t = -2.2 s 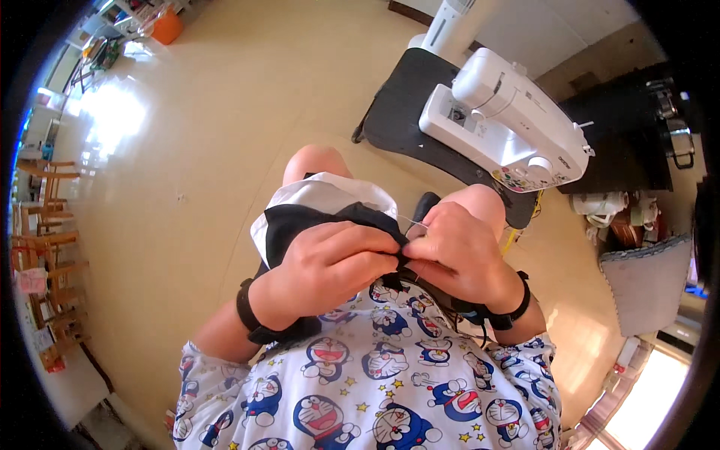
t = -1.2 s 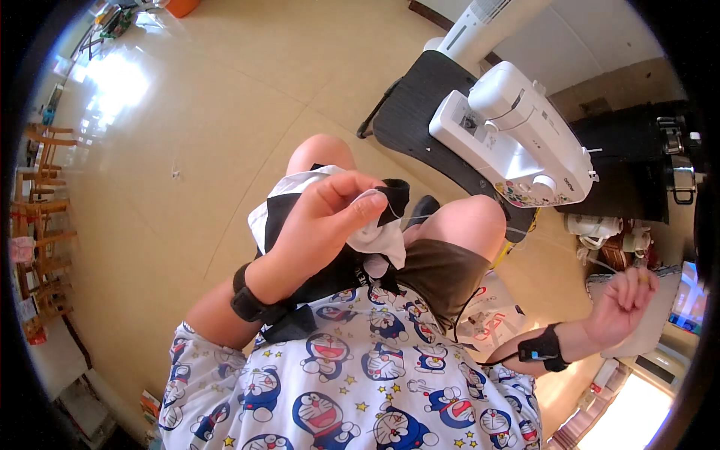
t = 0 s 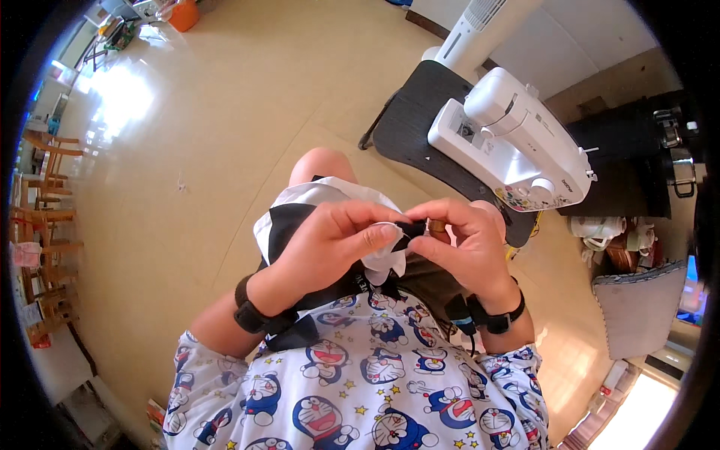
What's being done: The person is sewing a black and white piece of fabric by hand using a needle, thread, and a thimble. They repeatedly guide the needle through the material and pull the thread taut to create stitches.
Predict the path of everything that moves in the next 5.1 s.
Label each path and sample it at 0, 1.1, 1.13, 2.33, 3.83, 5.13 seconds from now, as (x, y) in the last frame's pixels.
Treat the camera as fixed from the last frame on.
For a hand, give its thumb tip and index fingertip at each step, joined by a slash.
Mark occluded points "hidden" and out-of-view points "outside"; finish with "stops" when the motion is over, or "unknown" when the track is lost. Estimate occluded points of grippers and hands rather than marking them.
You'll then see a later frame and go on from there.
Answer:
black and white fabric: (332, 242) (325, 239) (325, 239) (321, 224) (341, 254) (322, 232)
sewing needle with white thread: (428, 228) (412, 235) (412, 236) (418, 262) (628, 302) (416, 236)
left hand: (392, 228)/(403, 227) (390, 229)/(400, 228) (390, 230)/(400, 229) (400, 255)/(408, 257) (364, 195)/(367, 199) (397, 232)/(409, 226)
right hand: (416, 243)/(415, 217) (435, 243)/(429, 229) (435, 243)/(429, 230) (438, 259)/(431, 255) (665, 326)/(666, 321) (440, 252)/(435, 232)

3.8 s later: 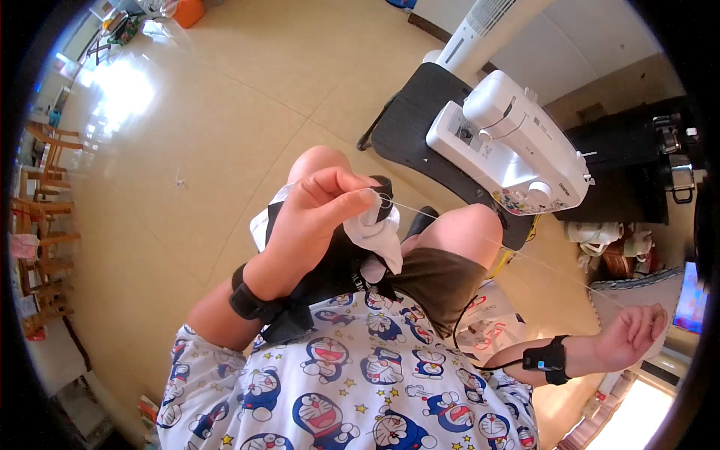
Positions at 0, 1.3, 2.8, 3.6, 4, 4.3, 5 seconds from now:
black and white fabric: (340, 250) (322, 227) (316, 216) (324, 207) (321, 208) stops
sewing needle with white thread: (624, 306) (415, 233) (418, 235) (416, 238) (416, 242) (417, 243) (420, 247)
left hand: (364, 192)/(367, 196) (396, 229)/(408, 223) (398, 232)/(413, 229) (396, 235)/(409, 233) (397, 236)/(411, 233) (398, 238)/(412, 235) (403, 239)/(413, 241)
right hand: (661, 330)/(663, 325) (439, 250)/(434, 230) (443, 243)/(432, 229) (444, 248)/(434, 233) (440, 247)/(430, 235) (440, 246)/(429, 236) (446, 255)/(435, 248)

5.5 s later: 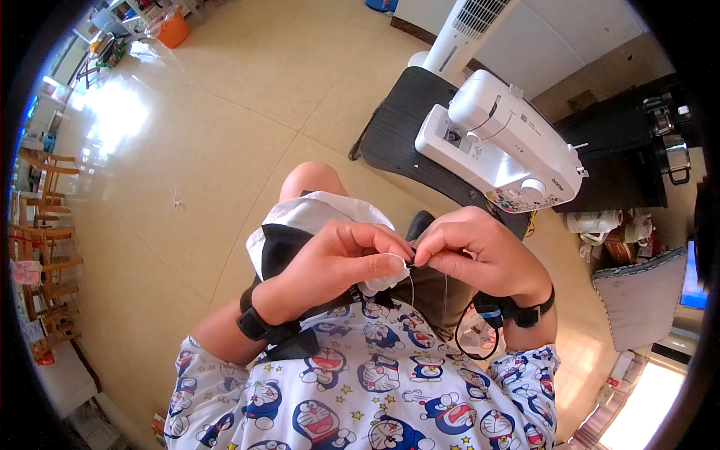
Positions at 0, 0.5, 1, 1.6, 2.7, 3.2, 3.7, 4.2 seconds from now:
black and white fabric: (308, 231) (308, 229) (303, 232) (305, 245) (301, 235) stops
sewing needle with white thread: (412, 264) (410, 246) (397, 225) (603, 270) (650, 249) (654, 249) (655, 266) (494, 287)
left hand: (397, 260)/(404, 263) (396, 246)/(402, 247) (392, 232)/(396, 230) (378, 236)/(374, 242) (378, 257)/(374, 258) (381, 239)/(381, 241) (389, 248)/(393, 244) (396, 234)/(404, 233)
right hand: (434, 259)/(425, 256) (418, 249)/(418, 238) (406, 253)/(396, 227) (668, 261)/(665, 247) (690, 248)/(690, 240) (688, 260)/(688, 263) (687, 281)/(685, 285) (510, 283)/(511, 273)

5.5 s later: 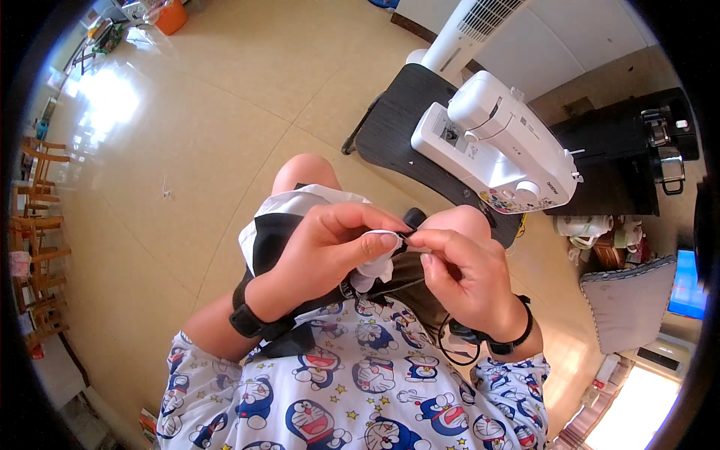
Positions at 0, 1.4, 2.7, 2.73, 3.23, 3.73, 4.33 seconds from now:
black and white fabric: (296, 225) (298, 222) (296, 226) (296, 226) (301, 226) (304, 225) (308, 249)
sewing needle with white thread: (412, 247) (410, 241) (409, 255) (409, 257) (417, 261) (414, 251) (522, 316)
left hand: (390, 236)/(401, 228) (393, 240)/(404, 234) (391, 256)/(389, 256) (391, 258)/(388, 257) (403, 264)/(403, 261) (400, 256)/(398, 255) (379, 216)/(379, 219)
right hand: (430, 253)/(420, 236) (434, 251)/(422, 235) (443, 258)/(429, 249) (443, 259)/(430, 250) (434, 257)/(426, 253) (422, 255)/(416, 235) (535, 340)/(551, 324)

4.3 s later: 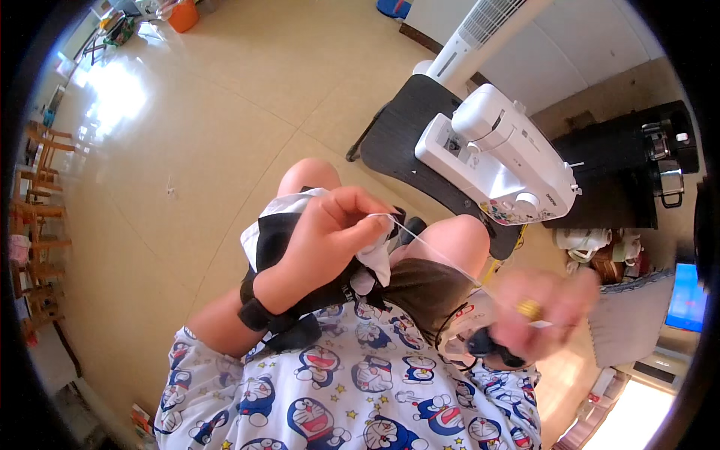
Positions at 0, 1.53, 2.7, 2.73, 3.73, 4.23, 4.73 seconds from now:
black and white fabric: (315, 247) (307, 225) (315, 221) stops
sewing needle with white thread: (523, 317) (444, 266) (416, 249) (416, 249) (418, 250) (420, 251) (422, 242)
left hand: (387, 219)/(387, 222) (396, 235)/(400, 234) (400, 247)/(405, 245) (400, 248)/(405, 245) (405, 251)/(407, 252) (407, 254)/(411, 250) (410, 248)/(407, 242)
right hand: (535, 340)/(551, 325) (456, 276)/(454, 262) (444, 256)/(432, 245) (445, 255)/(432, 246) (450, 258)/(435, 248) (450, 257)/(436, 245) (430, 248)/(431, 225)

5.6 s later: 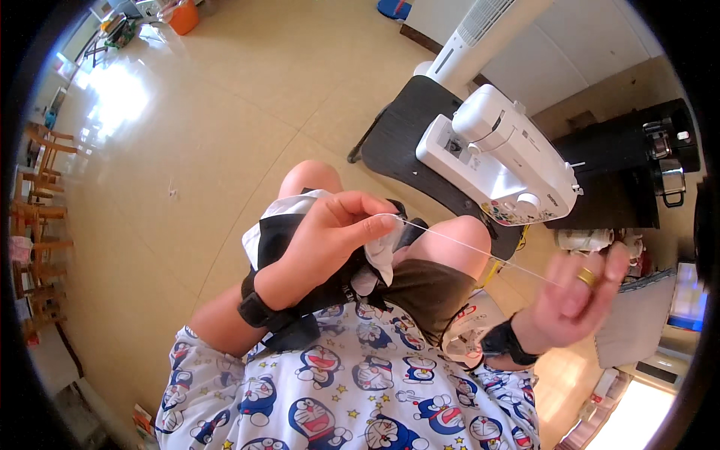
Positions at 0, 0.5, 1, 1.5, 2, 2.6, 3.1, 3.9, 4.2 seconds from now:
black and white fabric: (321, 250) (325, 249) (324, 248) (323, 247) (323, 245) (301, 225) (317, 239) (299, 225) (299, 226)
sewing needle with white thread: (562, 287) (626, 345) (624, 347) (624, 349) (618, 336) (424, 246) (395, 269) (406, 239) (407, 238)
left hand: (389, 217)/(394, 218) (382, 218)/(388, 216) (383, 219)/(388, 218) (383, 218)/(388, 214) (388, 223)/(391, 222) (395, 231)/(404, 226) (386, 211)/(391, 210) (395, 237)/(398, 231) (391, 237)/(396, 231)
right hand: (610, 277)/(610, 273) (652, 354)/(645, 361) (649, 354)/(640, 361) (647, 357)/(641, 362) (645, 346)/(640, 351) (416, 238)/(426, 230) (403, 262)/(410, 256) (415, 241)/(422, 234) (412, 241)/(419, 235)

